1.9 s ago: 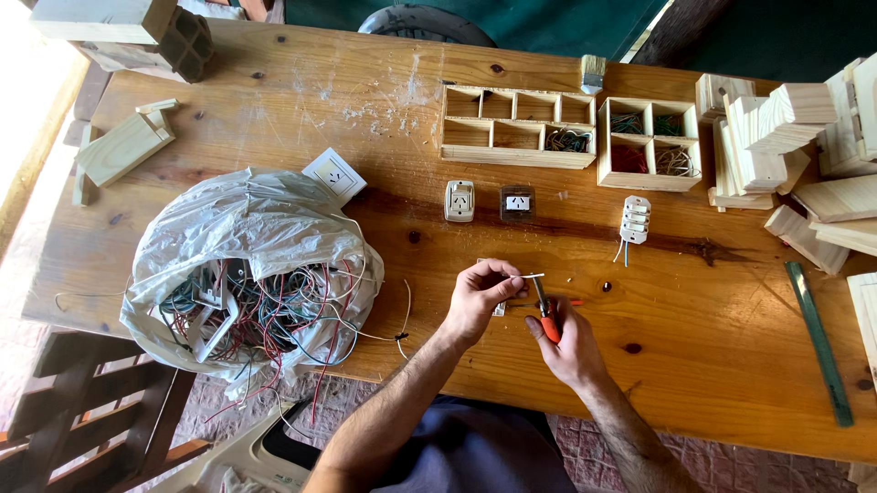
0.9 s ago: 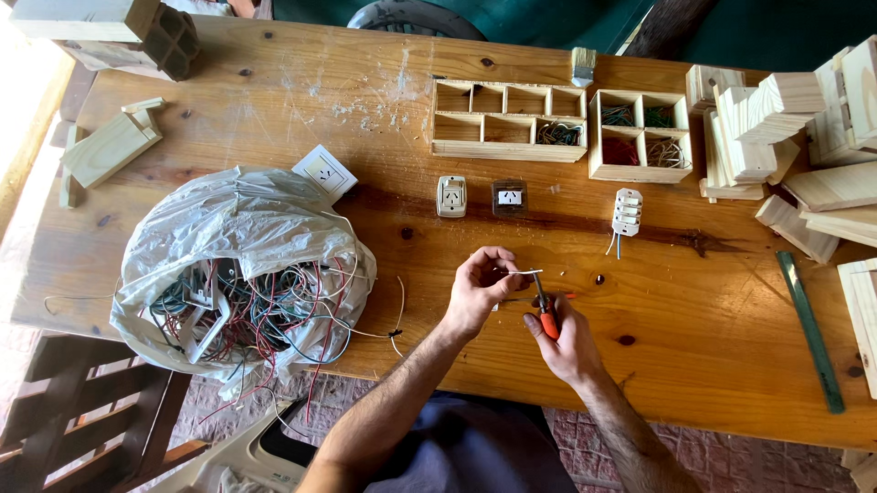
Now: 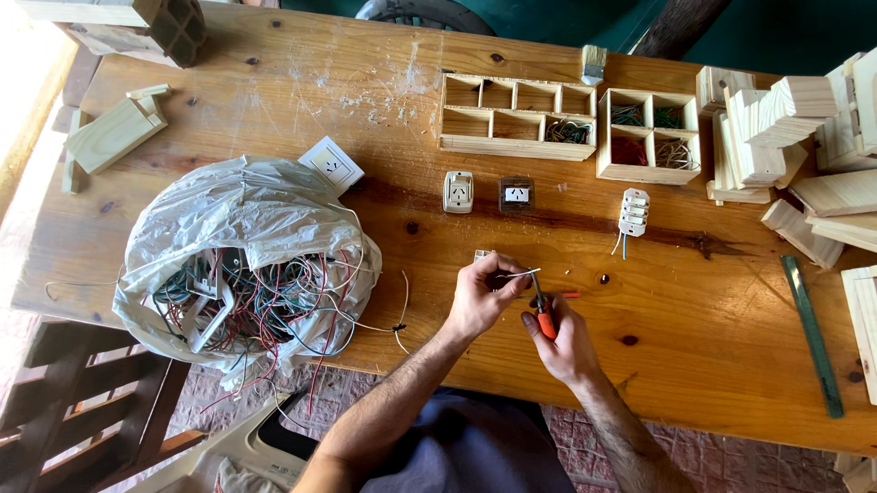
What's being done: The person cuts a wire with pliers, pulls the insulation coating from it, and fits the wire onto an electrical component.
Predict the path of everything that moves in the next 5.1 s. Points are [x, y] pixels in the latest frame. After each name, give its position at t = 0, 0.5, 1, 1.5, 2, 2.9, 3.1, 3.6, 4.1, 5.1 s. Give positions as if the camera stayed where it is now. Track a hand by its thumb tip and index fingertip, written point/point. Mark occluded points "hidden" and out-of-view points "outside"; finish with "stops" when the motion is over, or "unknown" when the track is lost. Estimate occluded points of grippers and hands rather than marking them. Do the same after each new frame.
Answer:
orange-handled cutting pliers: [543, 311] [546, 312] [549, 315] [551, 314] [547, 314] [543, 319] [548, 322] [556, 326] stops
short white wire: [521, 274] [525, 275] [531, 277] [533, 277] [527, 274] [526, 283] [530, 285] [539, 288] stops
left hand: [530, 279]/[524, 273] [530, 282]/[524, 275] [536, 283]/[531, 276] [538, 277]/[538, 277] [530, 276]/[528, 278] [522, 281]/[520, 302] [522, 281]/[522, 305] [527, 283]/[529, 307] [543, 294]/[542, 310] [543, 290]/[544, 307]
right hand: [526, 313]/[535, 307] [529, 314]/[536, 308] [534, 317]/[542, 314] [537, 317]/[544, 313] [534, 316]/[541, 309] [527, 318]/[533, 316] [525, 323]/[528, 314] [535, 329]/[538, 318] [545, 325]/[546, 322] [549, 329]/[550, 324]

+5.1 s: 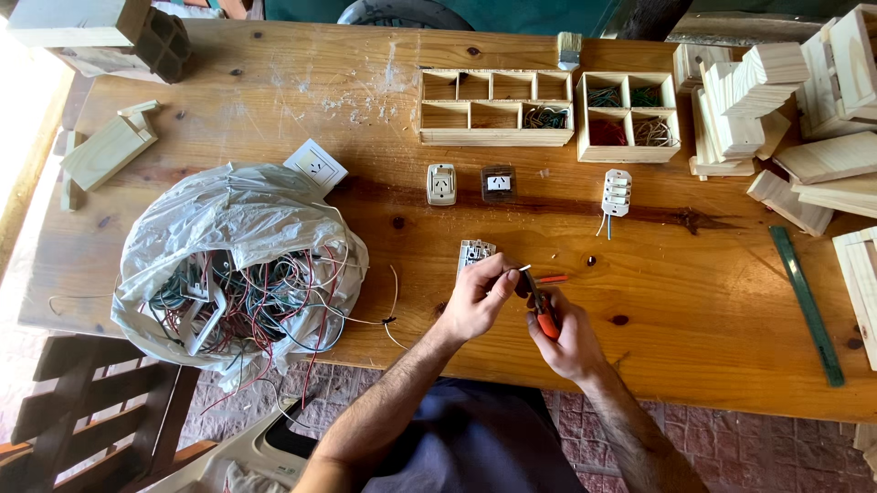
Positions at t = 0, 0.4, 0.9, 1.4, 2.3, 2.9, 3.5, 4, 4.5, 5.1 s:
orange-handled cutting pliers: [543, 310] [547, 310] [546, 310] [543, 309] [540, 309] [536, 307] [520, 304] [515, 298] [527, 298] [548, 297]
short white wire: [521, 270] [526, 269] [525, 270] [521, 269] [519, 268] [514, 267] [499, 265] [491, 259] [510, 256] [537, 253]
left hand: [517, 270]/[521, 287] [520, 269]/[522, 287] [521, 269]/[523, 287] [517, 267]/[520, 285] [512, 273]/[514, 284] [511, 271]/[512, 273] [494, 264]/[498, 275] [486, 258]/[490, 268] [506, 258]/[506, 255] [534, 255]/[534, 252]
right hand: [531, 310]/[532, 306] [535, 312]/[536, 306] [537, 314]/[536, 308] [536, 314]/[536, 309] [534, 317]/[533, 310] [529, 309]/[528, 306] [513, 306]/[512, 303] [508, 302]/[507, 298] [520, 301]/[521, 297] [540, 300]/[541, 297]

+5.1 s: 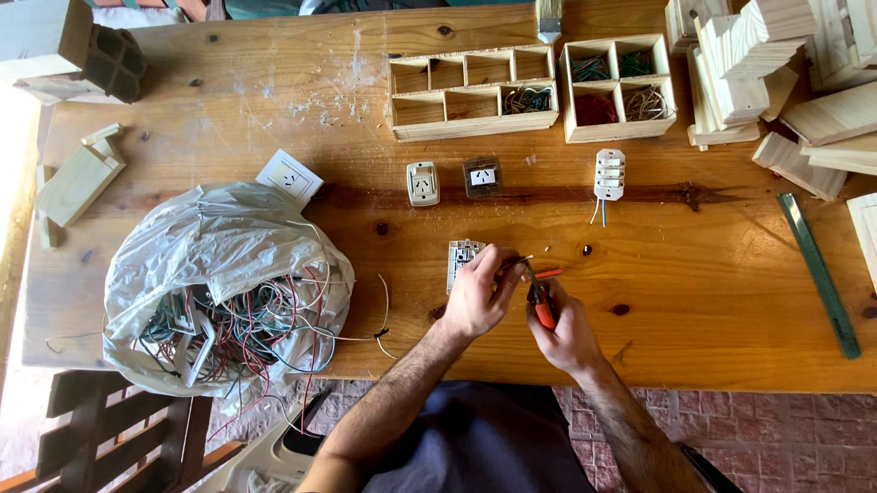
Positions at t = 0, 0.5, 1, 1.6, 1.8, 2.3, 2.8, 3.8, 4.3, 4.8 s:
orange-handled cutting pliers: [540, 300] [524, 292] [523, 292] [528, 296] [529, 297] [527, 294] [535, 297] [538, 301] [532, 296] [525, 296]
short white wire: [522, 260] [504, 250] [497, 250] [501, 255] [502, 257] [504, 254] [503, 255] [507, 260] [502, 255] [501, 254]
left hand: [519, 262]/[519, 259] [498, 253]/[502, 255] [491, 255]/[497, 257] [495, 257]/[500, 265] [496, 258]/[503, 268] [492, 257]/[499, 263] [493, 259]/[499, 257] [501, 269]/[504, 265] [502, 259]/[500, 255] [498, 259]/[497, 261]
right hand: [532, 303]/[532, 301] [516, 297]/[517, 293] [511, 301]/[510, 292] [512, 310]/[511, 303] [511, 312]/[509, 307] [504, 316]/[511, 313] [519, 316]/[518, 295] [527, 319]/[528, 314] [533, 314]/[529, 307] [526, 317]/[521, 308]

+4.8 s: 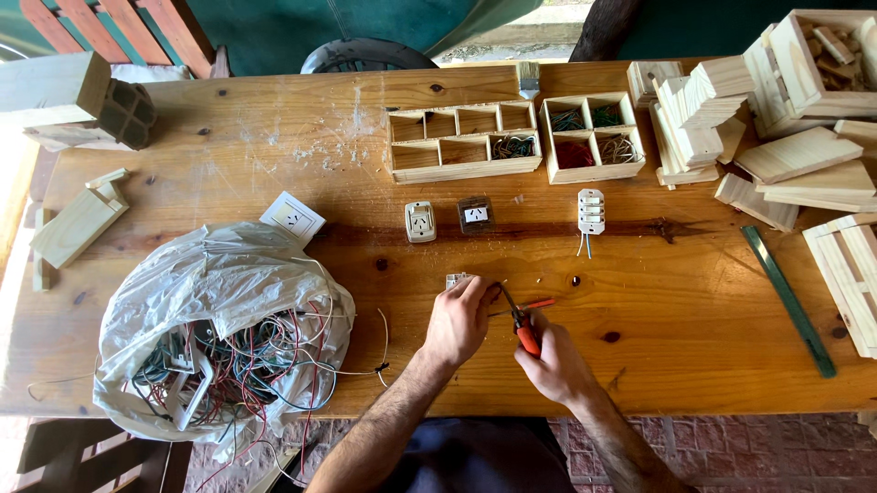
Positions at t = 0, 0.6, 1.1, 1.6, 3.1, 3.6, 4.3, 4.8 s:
left hand: [496, 288]/[495, 290] [496, 285]/[497, 286] [490, 284]/[495, 286] [492, 282]/[491, 282] [494, 293]/[498, 305] [497, 291]/[500, 290] [499, 293]/[510, 303] [501, 294]/[510, 309]
right hand: [524, 345]/[519, 337] [524, 344]/[520, 341] [522, 340]/[520, 338] [523, 341]/[519, 334] [523, 346]/[516, 335] [523, 342]/[520, 337] [517, 351]/[509, 336] [505, 341]/[500, 329]

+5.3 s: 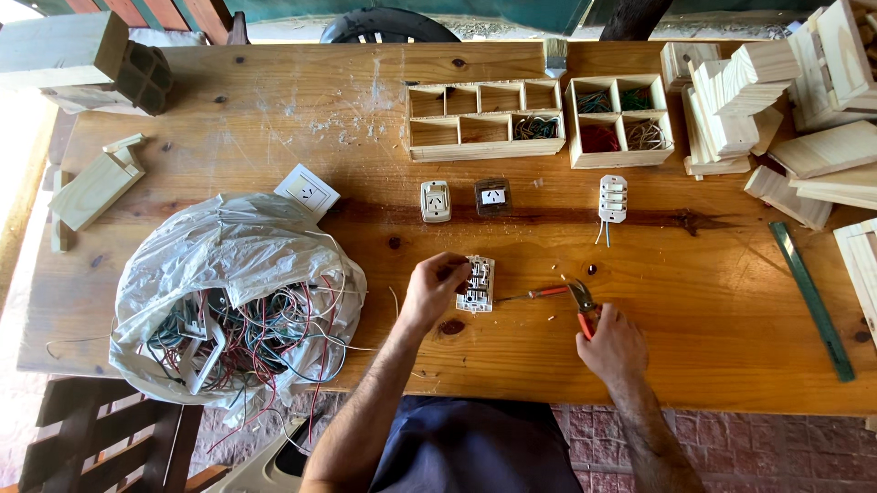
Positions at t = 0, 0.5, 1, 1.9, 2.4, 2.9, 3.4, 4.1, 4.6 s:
orange-handled cutting pliers: [586, 310] [612, 310] stops
short white wire: hidden hidden hidden [516, 305] [514, 308] [508, 311] [509, 311] [527, 319] [531, 323]
left hand: [468, 268]/[469, 263] [466, 283]/[468, 271] [495, 305]/[497, 276] [509, 319]/[514, 296] [507, 320]/[514, 304] [513, 322]/[514, 307] [514, 323]/[511, 307] [529, 336]/[525, 327] [535, 333]/[531, 331]
right hand: [580, 336]/[603, 313] [593, 323]/[629, 294] [529, 308]/[536, 285] [516, 309]/[520, 303] [509, 312]/[514, 306] [510, 313]/[506, 313] [511, 312]/[508, 313] [529, 318]/[528, 316] [536, 323]/[534, 321]

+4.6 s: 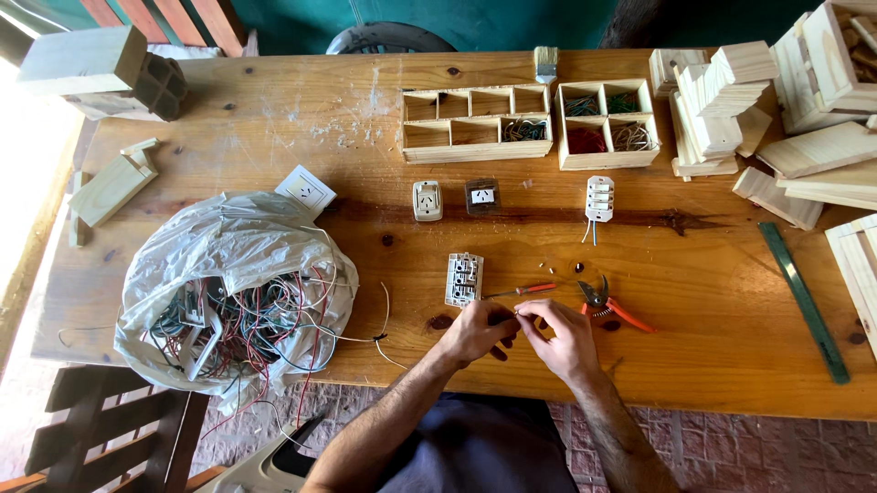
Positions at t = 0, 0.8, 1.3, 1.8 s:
short white wire: [515, 315] [518, 312] [509, 286] [498, 291]
left hand: [521, 326]/[519, 325] [515, 323]/[517, 321] [465, 306]/[463, 253] [475, 314]/[464, 261]
right hand: [518, 312]/[515, 310] [523, 315]/[522, 308] [508, 297]/[510, 287] [497, 301]/[501, 291]

